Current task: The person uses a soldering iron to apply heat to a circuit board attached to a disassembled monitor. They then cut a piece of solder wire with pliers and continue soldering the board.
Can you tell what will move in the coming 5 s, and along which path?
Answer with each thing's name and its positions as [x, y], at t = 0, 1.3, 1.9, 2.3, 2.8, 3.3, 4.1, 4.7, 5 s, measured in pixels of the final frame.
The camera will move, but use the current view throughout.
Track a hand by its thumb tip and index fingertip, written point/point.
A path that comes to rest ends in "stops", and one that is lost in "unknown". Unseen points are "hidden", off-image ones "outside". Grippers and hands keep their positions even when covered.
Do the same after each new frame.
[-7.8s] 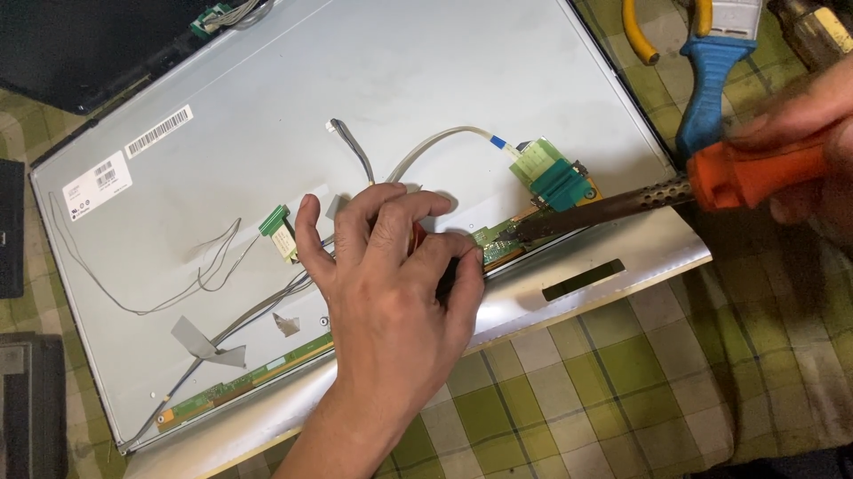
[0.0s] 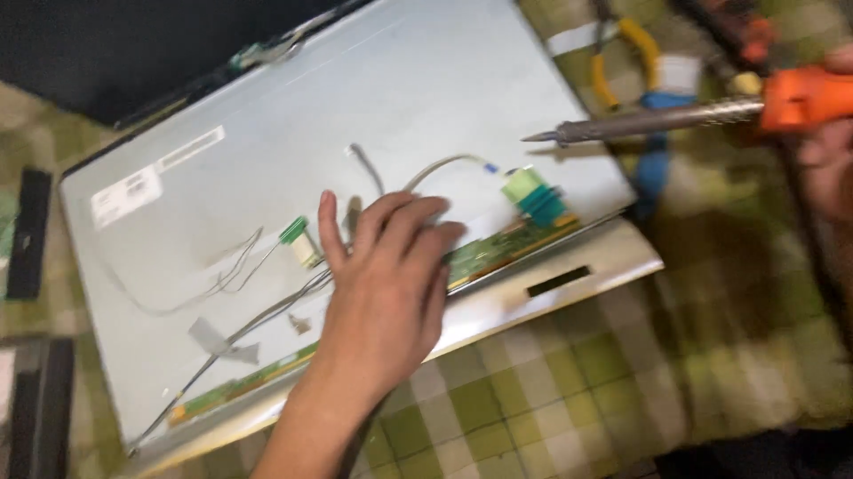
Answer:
orange soldering iron: [773, 104] outside stops
yellow-handled cutting pliers: [621, 51] [621, 51] [621, 51] outside [733, 5] outside [334, 161] [313, 175] [307, 191]
thin grey wire: [160, 311] [160, 311] [160, 311] [202, 287] [253, 256] [185, 224] [172, 232] [249, 215] [236, 228]
silver foil cover flap: [450, 321] [392, 336] stops
left hand: [444, 268]/[460, 237] [383, 271]/[257, 162] [368, 325]/[236, 178] [184, 262]/[158, 198] [228, 287]/[213, 256] [108, 230]/[128, 229] [151, 228]/[152, 213] [176, 213]/[203, 153] [201, 203]/[211, 184]
right hand: [811, 141]/[838, 68] outside [646, 11]/[673, 17] outside [737, 12]/outside outside [272, 186]/[279, 161] [253, 196]/[264, 184] [256, 210]/[261, 196]

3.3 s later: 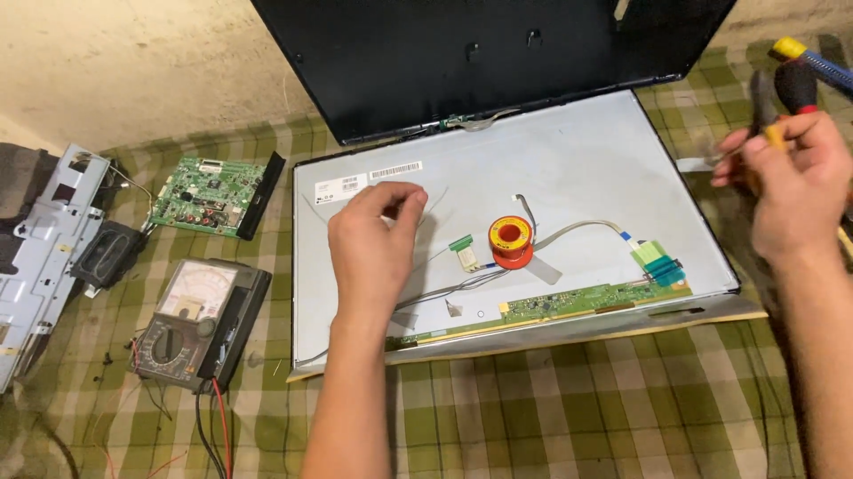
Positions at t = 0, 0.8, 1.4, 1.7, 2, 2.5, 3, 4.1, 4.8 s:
yellow-handled cutting pliers: [772, 132] [555, 195] [554, 198] [548, 206] [543, 208] [591, 186] [609, 180] [731, 190] [731, 190]
thin grey wire: [424, 210] [435, 210] [479, 214] [473, 219] [475, 221] [417, 222] [422, 223] [407, 246] [401, 250]
silver foil cover flap: [529, 339] [529, 339] [529, 339] [529, 339] [529, 339] [529, 339] [529, 339] [496, 331] [493, 328]
left hand: [416, 198]/[423, 201] [462, 202]/[464, 194] [490, 197]/[504, 170] [500, 195]/[508, 187] [503, 199]/[507, 193] [511, 215]/[510, 220] [517, 222]/[516, 223] [505, 228]/[502, 234] [501, 223]/[501, 228]
right hand: [751, 141]/[777, 141] [517, 199]/[522, 186] [517, 200]/[517, 196] [511, 209]/[512, 202] [510, 213]/[511, 204] [551, 179]/[549, 179] [571, 166]/[571, 177] [538, 221]/[548, 217] [566, 224]/[543, 216]

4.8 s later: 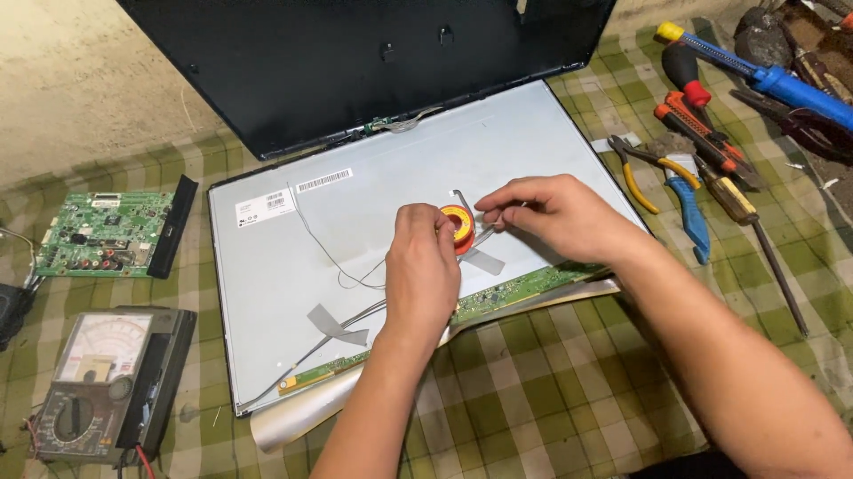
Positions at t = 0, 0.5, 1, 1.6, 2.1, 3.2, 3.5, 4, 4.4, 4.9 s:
orange solder spool: [457, 229] [457, 229] [457, 229] [457, 229] [463, 225] [460, 214] [512, 253] [511, 235] [518, 246] [508, 202]
thin grey wire: [341, 269] [337, 270] [334, 271] [316, 282] [302, 292] stops
silver foil cover flap: [450, 334] [457, 333] [456, 328] [453, 330] [464, 324] [465, 334] [465, 334] [467, 333] [468, 334] [461, 321]
left hand: [442, 225]/[443, 231] [442, 220]/[445, 223] [444, 221]/[445, 221] [385, 212]/[386, 211] [469, 244]/[460, 203] [469, 218]/[453, 182] [458, 236]/[460, 225] [524, 260]/[504, 227] [517, 260]/[509, 249] [511, 244]/[470, 194]
right hand: [506, 218]/[482, 213] [487, 230]/[475, 223] [507, 191]/[492, 187] [513, 182]/[507, 183] [517, 177]/[509, 175] [505, 201]/[501, 203] [521, 187]/[517, 188] [515, 187]/[508, 187] [511, 194]/[497, 190] [505, 198]/[495, 178]

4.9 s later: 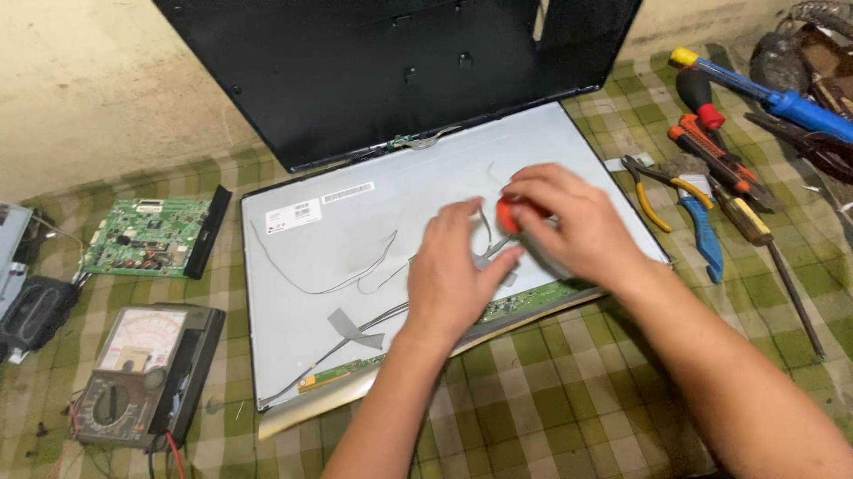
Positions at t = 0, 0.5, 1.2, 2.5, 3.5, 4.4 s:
orange soldering iron: outside outside outside outside [609, 198] [568, 222]
orange solder spool: [517, 214] [533, 198] [536, 189] stops
thin grey wire: [321, 291] [316, 292] [353, 271] [387, 280] [347, 284] [342, 274]
left hand: [518, 254]/[481, 205] [387, 244]/[386, 245] [423, 228]/[425, 236] [457, 209]/[461, 209] [446, 212]/[448, 219] [447, 214]/[449, 223]
right hand: [513, 210]/[505, 191] [518, 214]/[512, 162] [514, 313]/[497, 283] outside [611, 205]/[612, 184] [568, 235]/[571, 214]

